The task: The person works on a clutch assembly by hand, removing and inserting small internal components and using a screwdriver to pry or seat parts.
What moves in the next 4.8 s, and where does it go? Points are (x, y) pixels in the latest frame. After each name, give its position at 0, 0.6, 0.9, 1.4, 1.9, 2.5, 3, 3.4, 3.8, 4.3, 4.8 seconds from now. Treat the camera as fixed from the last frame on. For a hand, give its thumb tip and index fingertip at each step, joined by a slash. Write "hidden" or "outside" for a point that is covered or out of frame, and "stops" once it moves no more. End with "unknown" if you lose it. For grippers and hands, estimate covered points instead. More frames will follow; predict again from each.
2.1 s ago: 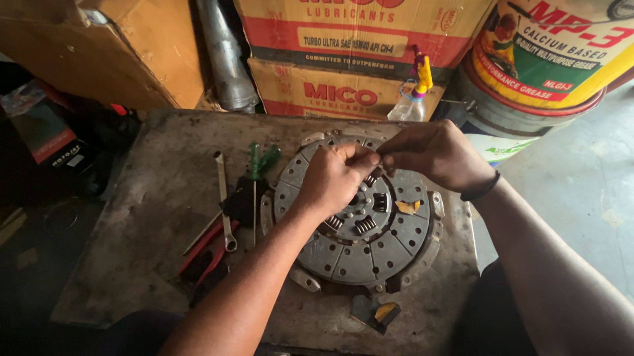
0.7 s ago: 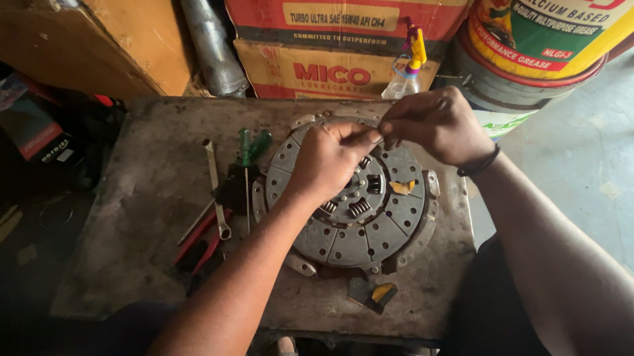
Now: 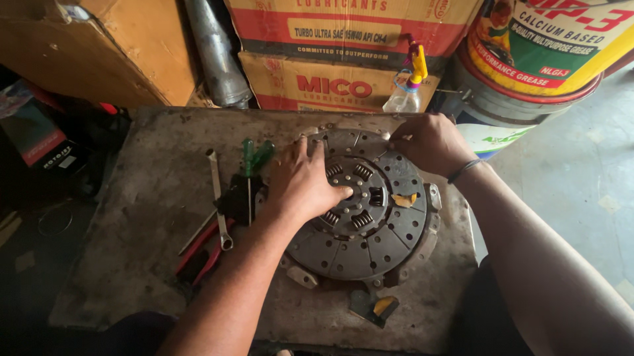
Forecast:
small thin dark cleaning strip: (388, 144) (396, 136) (401, 147) (400, 148) (398, 151) (379, 146) stops
left hand: (348, 193)/(318, 140) (346, 194)/(308, 154) (346, 189)/(287, 163) (344, 195)/(328, 137) (344, 194)/(304, 147) (344, 195)/(296, 154) (345, 194)/(298, 154) (347, 195)/(301, 158) stops
right hand: (392, 145)/(393, 141) (399, 133)/(399, 130) (409, 145)/(405, 145) (404, 147)/(403, 144) (403, 150)/(400, 147) (381, 143)/(383, 140) (377, 147)/(377, 145) (380, 145)/(380, 144) (376, 146)/(380, 146) (377, 147)/(376, 145) (380, 144)/(376, 143)

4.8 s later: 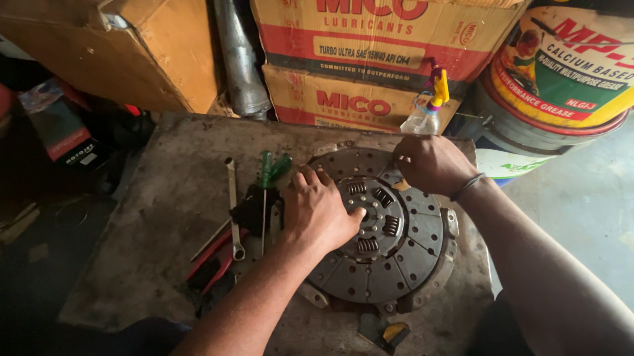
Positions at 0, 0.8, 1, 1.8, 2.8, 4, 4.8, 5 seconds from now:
small thin dark cleaning strip: (393, 165) (409, 152) (410, 155) (394, 163) stops
right hand: (400, 162)/(395, 161) (413, 147)/(412, 142) (415, 149)/(417, 141) (405, 164)/(395, 164) (397, 166)/(395, 164) stops

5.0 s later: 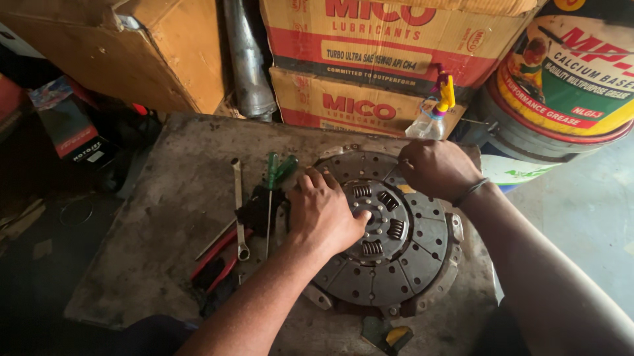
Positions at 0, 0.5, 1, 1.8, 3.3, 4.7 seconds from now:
small thin dark cleaning strip: (397, 170) (398, 169) (396, 170) (396, 170) (396, 173) (384, 182)
left hand: (367, 215)/(322, 175) (368, 216)/(321, 174) (368, 216)/(322, 176) (366, 217)/(322, 177) (367, 215)/(322, 175) (377, 200)/(353, 175)
right hand: (404, 166)/(405, 165) (402, 171)/(408, 167) (399, 170)/(406, 169) (399, 169)/(403, 166) (399, 166)/(405, 167) (393, 180)/(386, 167)

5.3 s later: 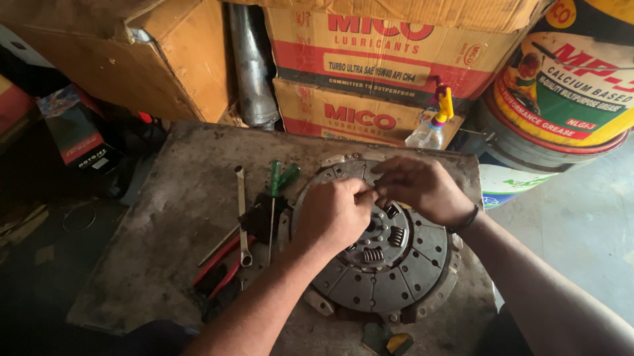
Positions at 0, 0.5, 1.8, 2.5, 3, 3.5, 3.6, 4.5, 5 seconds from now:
small thin dark cleaning strip: (373, 190) (375, 182) (372, 191) (383, 191) (382, 188) (383, 190) (384, 193) (396, 178) (392, 189)
left hand: (374, 194)/(369, 196) (374, 186)/(374, 190) (365, 192)/(369, 198) (379, 201)/(382, 203) (381, 194)/(385, 196) (382, 198)/(383, 203) (383, 203)/(388, 204) (370, 195)/(364, 180) (365, 217)/(349, 202)
right hand: (385, 193)/(376, 173) (385, 186)/(378, 180) (382, 205)/(376, 178) (393, 199)/(382, 185) (390, 192)/(383, 189) (393, 192)/(385, 188) (394, 196)/(384, 193) (402, 177)/(399, 174) (400, 189)/(394, 186)

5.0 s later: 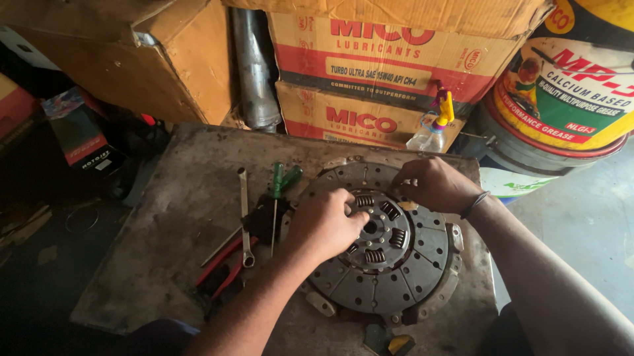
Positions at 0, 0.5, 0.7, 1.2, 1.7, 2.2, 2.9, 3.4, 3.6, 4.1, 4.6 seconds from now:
left hand: (365, 218)/(349, 203) (367, 228)/(351, 214) (369, 231)/(354, 212) (365, 256)/(359, 219) (364, 276)/(357, 221) (364, 275)/(361, 223) (364, 276)/(363, 228) stops
right hand: (399, 191)/(394, 188) (395, 191)/(392, 188) (389, 194)/(392, 191) (391, 192)/(396, 191) stops

